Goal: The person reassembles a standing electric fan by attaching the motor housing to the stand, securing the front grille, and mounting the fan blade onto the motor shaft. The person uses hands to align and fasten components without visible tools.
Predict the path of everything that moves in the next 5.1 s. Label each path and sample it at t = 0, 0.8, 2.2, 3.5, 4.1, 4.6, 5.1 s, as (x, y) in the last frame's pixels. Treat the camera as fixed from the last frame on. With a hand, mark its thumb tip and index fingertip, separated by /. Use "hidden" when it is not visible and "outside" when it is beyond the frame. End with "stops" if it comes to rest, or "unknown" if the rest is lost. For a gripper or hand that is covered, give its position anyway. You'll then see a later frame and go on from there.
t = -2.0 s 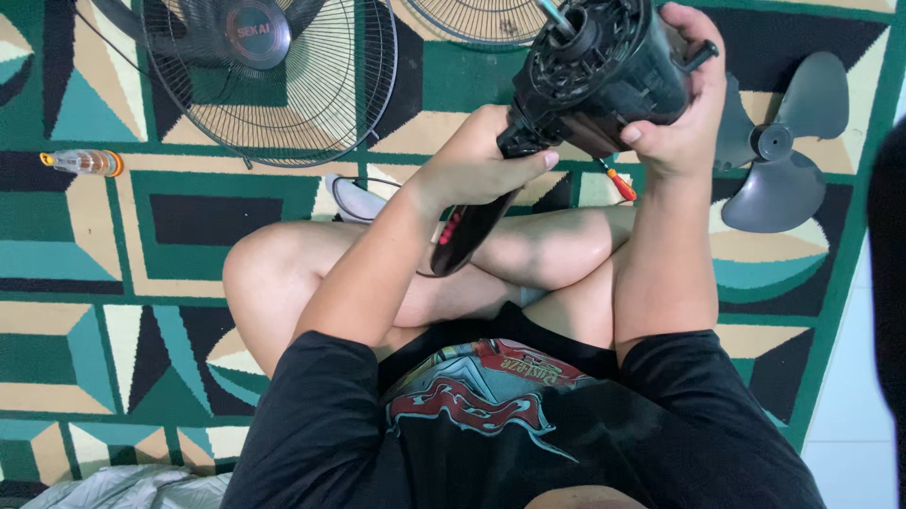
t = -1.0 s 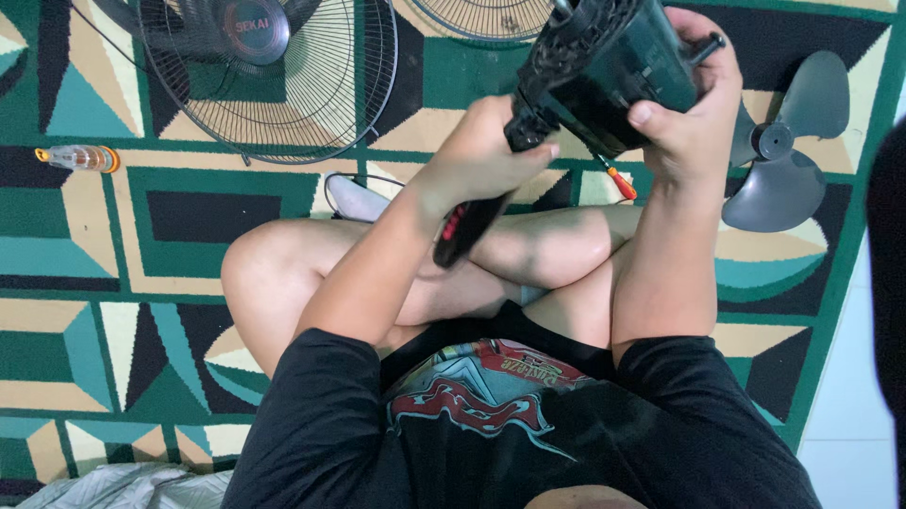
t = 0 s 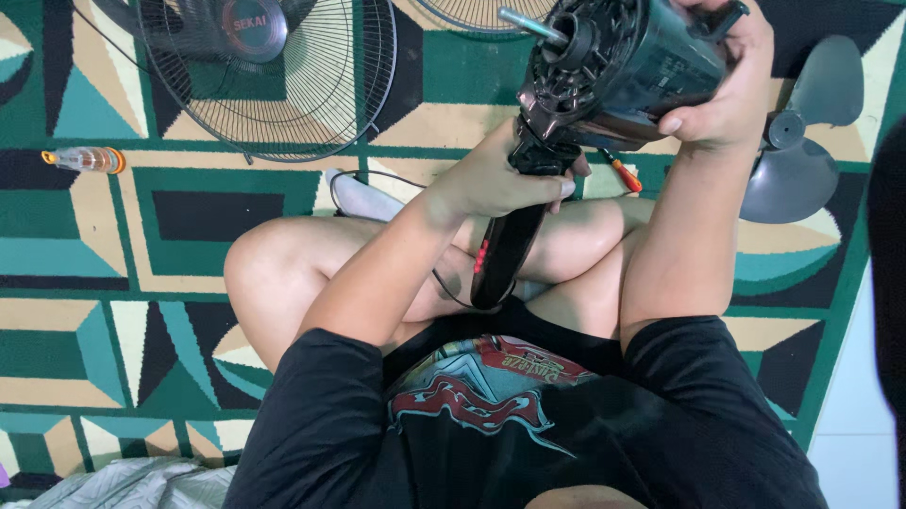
black fan motor housing with control neck: (623, 78) (610, 93) (571, 52) (512, 46) (484, 46) (486, 51) (489, 63)
left hand: (566, 187)/(579, 157) (549, 168)/(559, 142) (553, 136)/(547, 129) (411, 68)/(472, 22) (478, 63)/(439, 6) (458, 84)/(444, 16) (284, 30)/outside
right hand: (663, 126)/(687, 6) (760, 92)/(732, 8) (718, 17)/outside (559, 237)/(512, 198) (520, 211)/(484, 168) (541, 234)/(498, 200) (513, 222)/(489, 183)

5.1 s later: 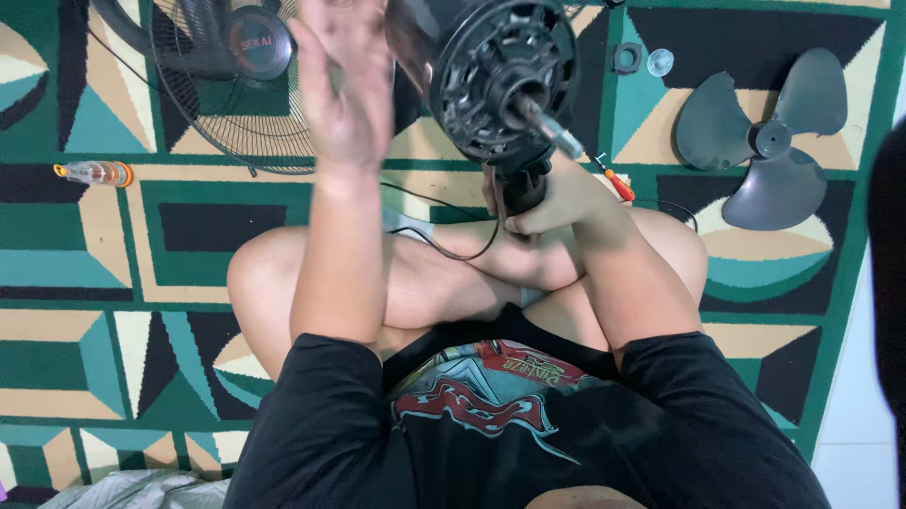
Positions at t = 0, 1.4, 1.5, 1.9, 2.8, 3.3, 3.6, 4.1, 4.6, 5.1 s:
black fan motor housing with control neck: (493, 78) (446, 66) (447, 67) (461, 73) (505, 29) (492, 50) (475, 59) (466, 69) (482, 73) (477, 57)
left hand: (303, 43)/outside (388, 63)/outside (391, 62)/outside (409, 98)/(414, 5) (450, 58)/(457, 42) (481, 66)/(465, 48) (478, 83)/(492, 56) (492, 99)/(481, 70) (500, 115)/(494, 92) (510, 105)/(503, 82)
right hand: (515, 228)/(492, 191) (504, 215)/(482, 165) (504, 214)/(482, 164) (526, 243)/(481, 206) (476, 135)/(490, 107) (454, 148)/(459, 112) (447, 161)/(457, 123) (454, 161)/(458, 142) (457, 164)/(455, 145) (457, 159)/(458, 133)

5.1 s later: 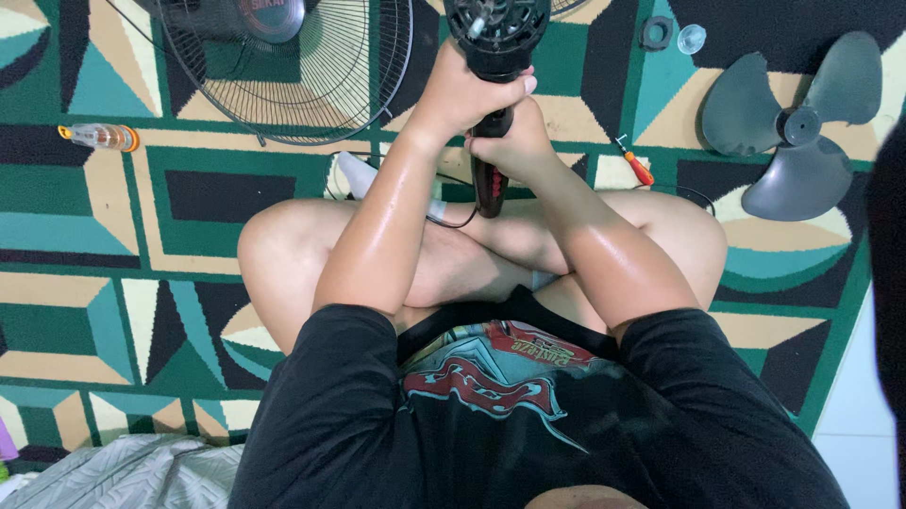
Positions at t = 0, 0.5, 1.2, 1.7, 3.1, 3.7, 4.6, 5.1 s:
black fan motor housing with control neck: (497, 31) (502, 42) (560, 68) (582, 97) (604, 59) (548, 64) (500, 6) (497, 2)
rear wire fan grille with open hub: (569, 6) (569, 6) (569, 6) (569, 6) (569, 6) (569, 6) outside outside
left hand: (530, 85)/(523, 60) (532, 103)/(525, 66) (551, 127)/(526, 16) (541, 172)/(552, 137) (552, 145)/(552, 80) (553, 135)/(530, 54) (534, 78)/(516, 42) (530, 72)/(511, 30)
right hand: (471, 141)/(473, 113) (480, 147)/(481, 116) (586, 131)/(589, 70) (629, 145)/(623, 15) (625, 100)/(652, 1) (604, 28)/(565, 2) outside outside

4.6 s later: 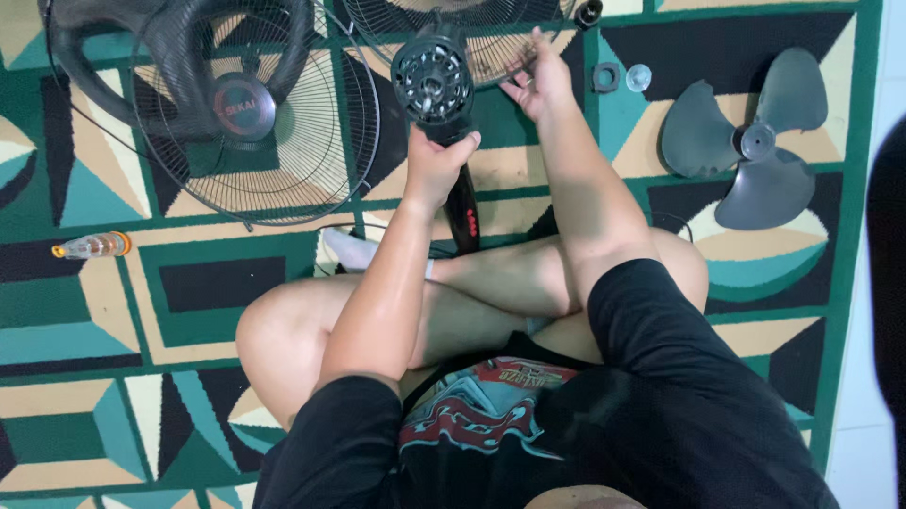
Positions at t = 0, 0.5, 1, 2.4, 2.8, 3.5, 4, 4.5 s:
black fan motor housing with control neck: (435, 79) (429, 76) (409, 76) (455, 82) (471, 66) (465, 78) (466, 76) (472, 84)
rear wire fan grille with open hub: (467, 17) (457, 7) (528, 42) (414, 100) (454, 76) (453, 78) (443, 86) (455, 90)
left hand: (477, 135)/(456, 106) (471, 131)/(448, 98) (450, 126)/(407, 85) (489, 148)/(439, 89) (481, 141)/(433, 68) (484, 155)/(453, 89) (467, 172)/(450, 110) (327, 119)/(322, 117)
right hand: (538, 35)/(530, 40) (545, 8)/outside (670, 20)/outside (553, 181)/(561, 142) (564, 179)/(574, 142) (556, 173)/(566, 144) (551, 170)/(561, 143) (545, 165)/(552, 143)

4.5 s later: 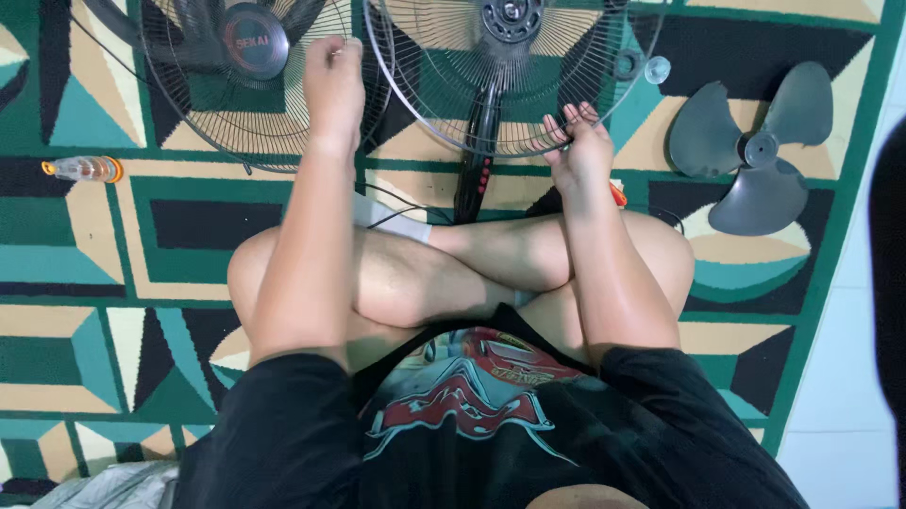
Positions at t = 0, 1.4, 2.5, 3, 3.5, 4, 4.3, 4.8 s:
left hand: (355, 44)/(348, 43) (498, 145)/(478, 115) (495, 152)/(485, 129) stops
right hand: (571, 124)/(581, 102) (573, 117)/(586, 98) (568, 135)/(581, 111) (569, 134)/(582, 109) (564, 135)/(580, 109) (560, 135)/(574, 108) stops

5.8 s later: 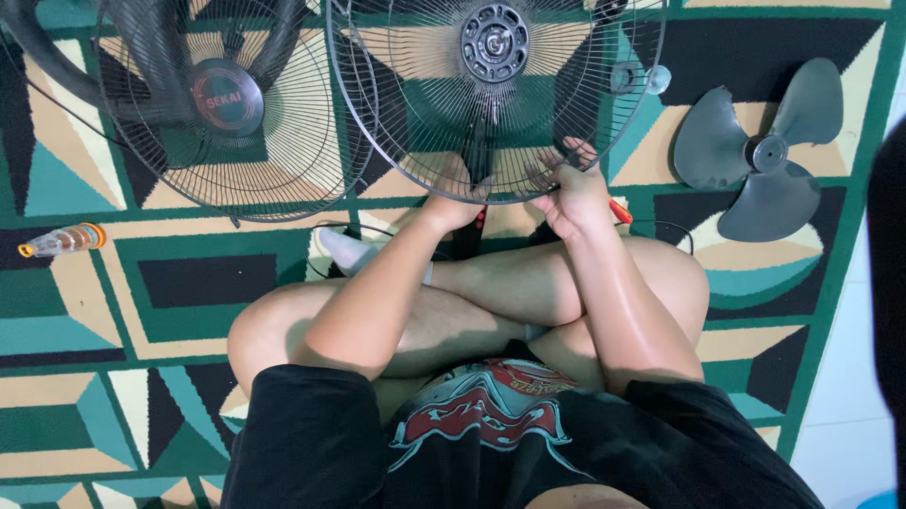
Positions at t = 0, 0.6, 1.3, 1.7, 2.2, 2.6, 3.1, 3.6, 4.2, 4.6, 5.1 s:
rear wire fan grille with open hub: (494, 44) (494, 41) (488, 38) (486, 27) (483, 32) (486, 32) (489, 34) (499, 32) stops
small black blade cap: (610, 6) (610, 6) hidden hidden hidden hidden (673, 77) (646, 118) stops
small clear plastic cap: (658, 79) (658, 79) (658, 79) (658, 79) (658, 79) (658, 79) (658, 79) (658, 79) (645, 82) stops
left hand: (491, 183)/(470, 157) (490, 181)/(467, 157) (490, 175)/(472, 159) (489, 172)/(464, 145) (482, 178)/(458, 150) (485, 185)/(466, 156) (490, 174)/(475, 150) (495, 180)/(473, 147) (493, 180)/(466, 137) (495, 181)/(463, 135) (497, 183)/(472, 139)
right hand: (552, 172)/(567, 137) (556, 164)/(564, 137) (722, 133)/(694, 124) (852, 168)/(824, 164) (654, 62)/(659, 46) (633, 16)/(633, 17) (677, 71)/(688, 72) (643, 94)/(677, 69) (635, 93)/(650, 60) (706, 68)/(718, 66) (678, 70)/(685, 69)

